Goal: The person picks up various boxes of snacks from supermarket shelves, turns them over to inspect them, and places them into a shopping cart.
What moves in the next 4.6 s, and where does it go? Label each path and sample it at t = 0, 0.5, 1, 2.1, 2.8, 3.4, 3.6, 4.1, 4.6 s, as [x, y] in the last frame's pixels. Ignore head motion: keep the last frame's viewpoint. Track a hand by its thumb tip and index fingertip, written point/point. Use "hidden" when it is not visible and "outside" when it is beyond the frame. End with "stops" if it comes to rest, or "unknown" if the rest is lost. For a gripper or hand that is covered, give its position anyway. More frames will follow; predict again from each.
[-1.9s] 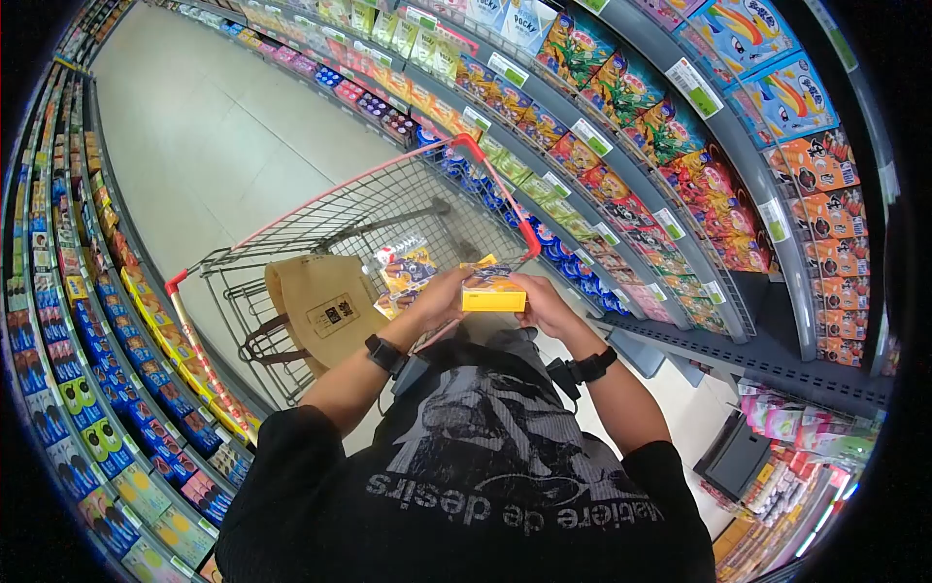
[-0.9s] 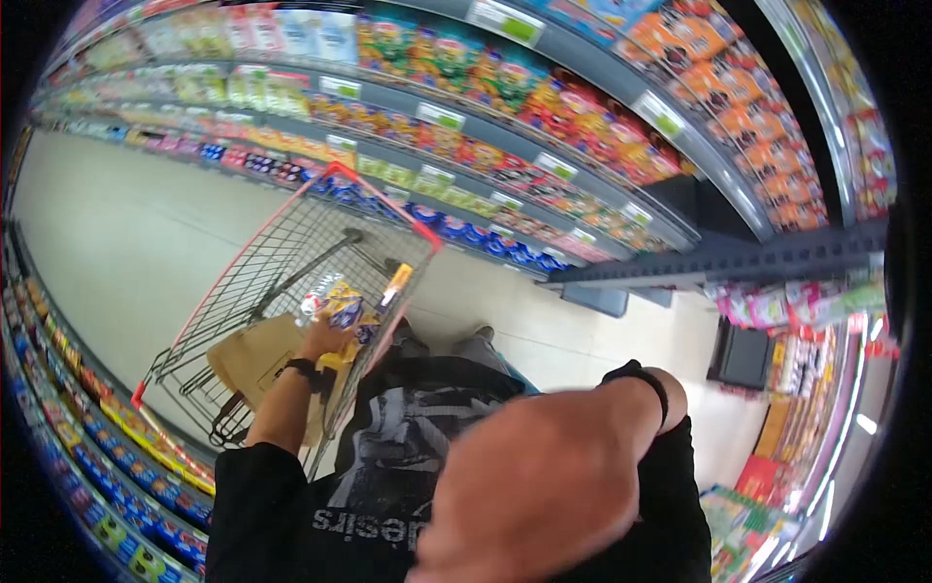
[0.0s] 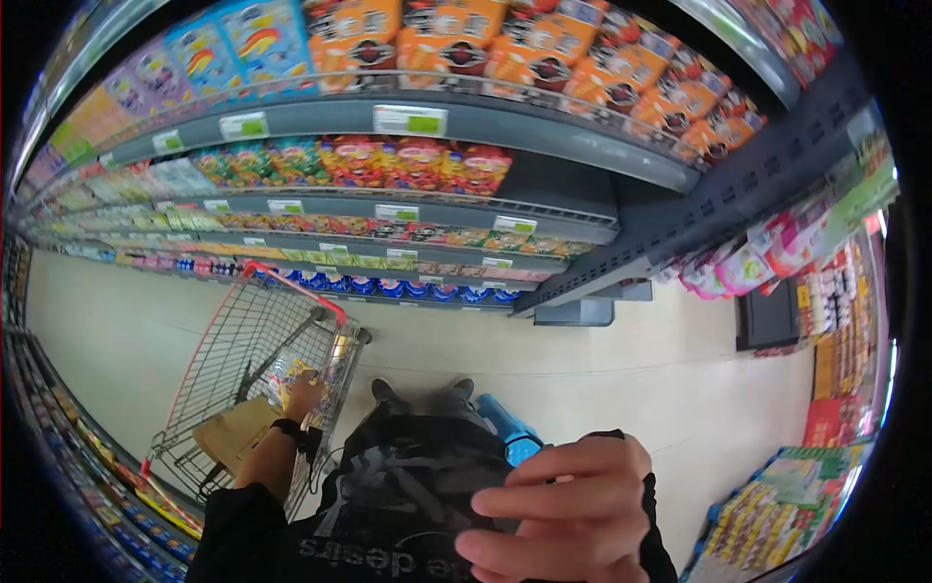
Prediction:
yellow and purple snack box: hidden hidden hidden hidden [632, 244] [422, 351] [352, 338] [293, 337] [300, 354]
left hand: [321, 384]/[314, 373] [517, 271]/[527, 246] [585, 149]/[579, 127] unknown
right hand: [475, 570]/outside [819, 472]/[779, 501] unknown

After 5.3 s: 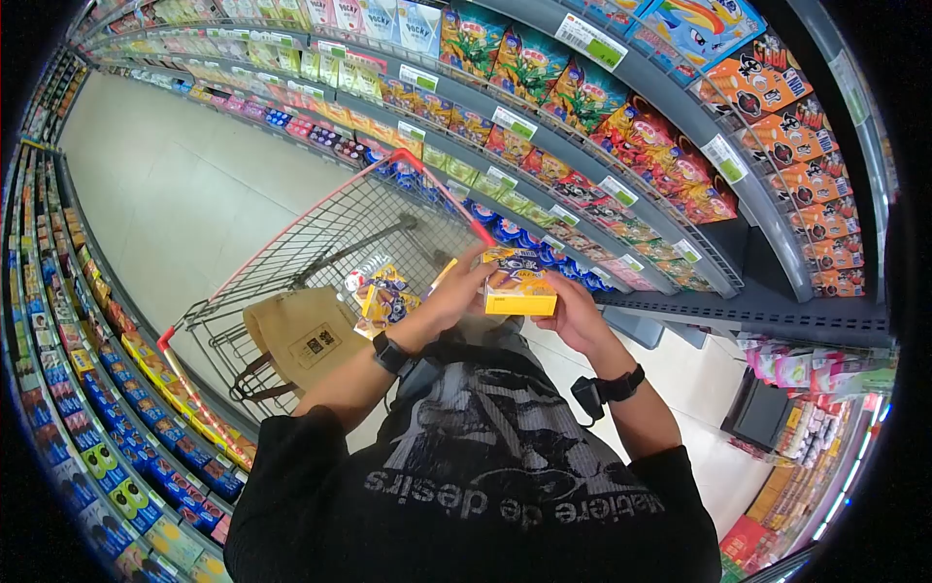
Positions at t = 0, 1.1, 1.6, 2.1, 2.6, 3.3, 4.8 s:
yellow and purple snack box: [517, 284] [377, 302] [382, 294] [382, 293] [404, 288] [422, 294] hidden
left hand: [493, 262]/[489, 246] [392, 298]/[365, 284] [399, 318]/[372, 307] [413, 310]/[387, 295] [425, 288]/[399, 271] [445, 299]/[432, 295] [501, 292]/[503, 272]
right hand: [551, 275]/[536, 271] [587, 573]/[568, 544] outside/[664, 579] [699, 569]/[705, 527] [672, 323]/[675, 336] [752, 217]/[761, 206] [722, 327]/[735, 315]

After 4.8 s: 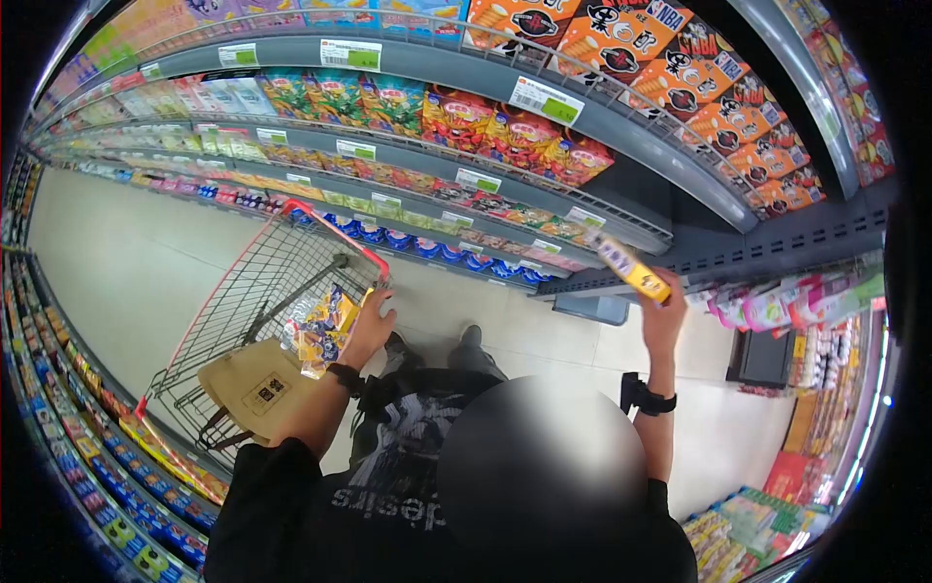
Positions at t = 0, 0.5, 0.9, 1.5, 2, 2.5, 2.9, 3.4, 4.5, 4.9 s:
yellow and purple snack box: [631, 268] [464, 329] [375, 298] [337, 321] [302, 302] [314, 313] [318, 317] [323, 332] hidden hidden
left hand: [393, 312]/[391, 292] [429, 329]/[444, 308] [350, 326]/[338, 279] [300, 314]/[316, 306] [310, 308]/[315, 283] [315, 315]/[309, 295] [306, 320]/[309, 313] [317, 340]/[318, 341] outside/[728, 334] unknown
right hand: [638, 291]/[651, 273] [480, 343]/[488, 315] [404, 317]/[405, 283] [343, 297]/[343, 310] [320, 333]/[312, 286] [319, 327]/[320, 306] [327, 331]/[325, 319] [409, 313]/[407, 310] [589, 180]/[621, 147] [585, 174]/[611, 140]

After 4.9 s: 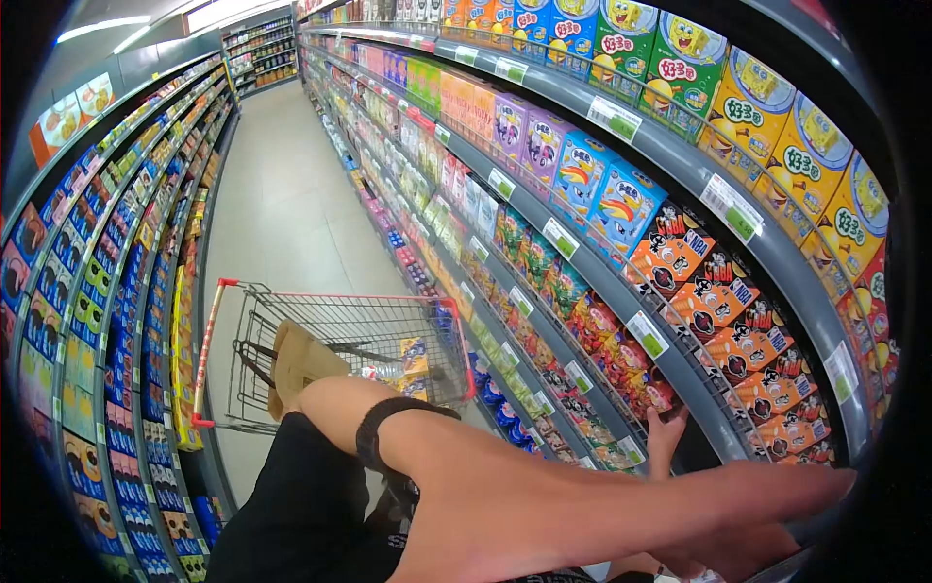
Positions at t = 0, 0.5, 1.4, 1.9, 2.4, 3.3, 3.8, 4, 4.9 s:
red cartoon snack box: [657, 398] [659, 408] [414, 389] [365, 369] [347, 388] [407, 399] [395, 383] [383, 378] [385, 379]
right hand: [651, 409]/[684, 394] [653, 425]/[678, 411] [392, 402]/[409, 374] [337, 376]/[340, 352] [339, 362]/[348, 355] [412, 370]/[399, 380] [368, 367]/[379, 356] [365, 357]/[383, 340] [364, 371]/[382, 355]

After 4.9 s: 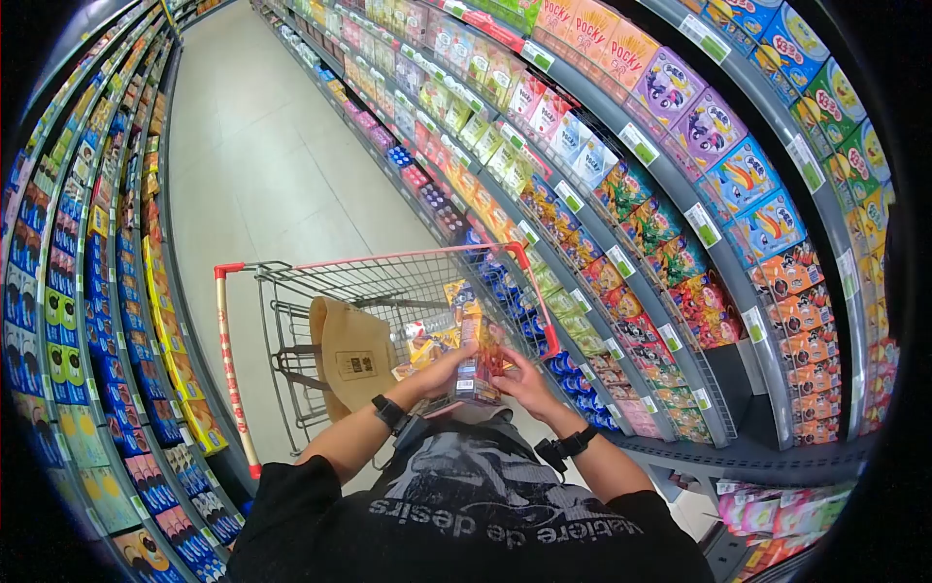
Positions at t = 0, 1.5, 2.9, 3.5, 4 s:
red cartoon snack box: [478, 359] [472, 345] [455, 343] [455, 343] hidden
red cartoon snack box: [715, 326] [722, 335] [645, 378] [562, 354] [513, 347]
left hand: [475, 345]/[489, 353] [549, 366]/[550, 361] [650, 369]/[645, 343] [556, 354]/[542, 332] [501, 333]/[501, 327]
right hand: [495, 379]/[500, 348] [725, 354]/[742, 347] [669, 386]/[662, 374] [577, 365]/[572, 352] [529, 359]/[528, 345]

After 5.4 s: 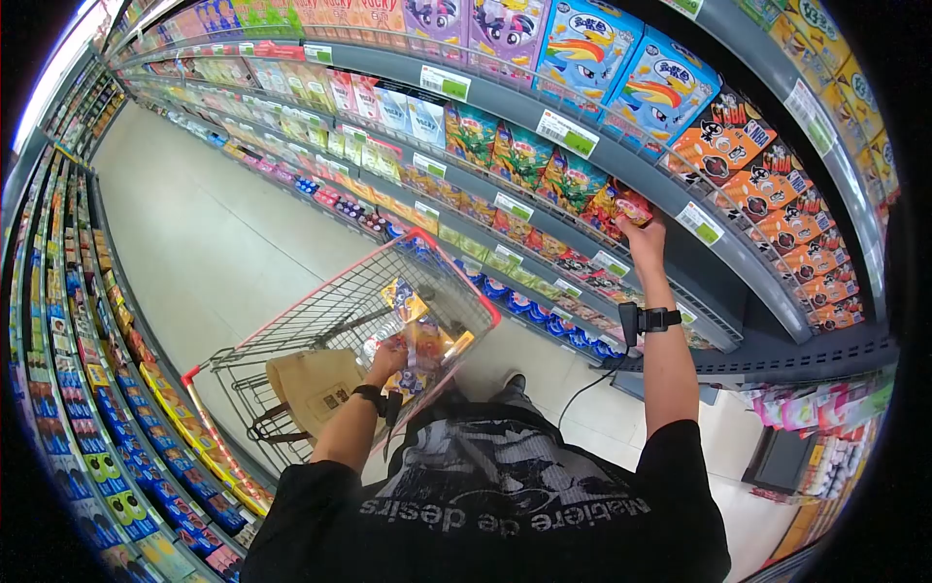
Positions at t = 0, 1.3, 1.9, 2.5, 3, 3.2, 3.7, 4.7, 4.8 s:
red cartoon snack box: [619, 208] [647, 387] [646, 372] [547, 356] [458, 340] [433, 339] [417, 334] [407, 340] [407, 340]
left hand: [407, 350]/[404, 347] [627, 384]/[651, 362] [647, 342]/[644, 327] [522, 337]/[520, 334] [464, 342]/[451, 321] [442, 341]/[445, 330] [412, 335]/[412, 332] [408, 386]/[408, 385] [405, 389]/[406, 387]
right hand: [620, 218]/[639, 197] [660, 414]/[681, 391] [671, 378]/[656, 370] [575, 340]/[559, 347] [467, 361]/[464, 326] [448, 358]/[446, 329] [498, 295]/[501, 275] [587, 195]/[607, 173] [587, 201]/[604, 185]

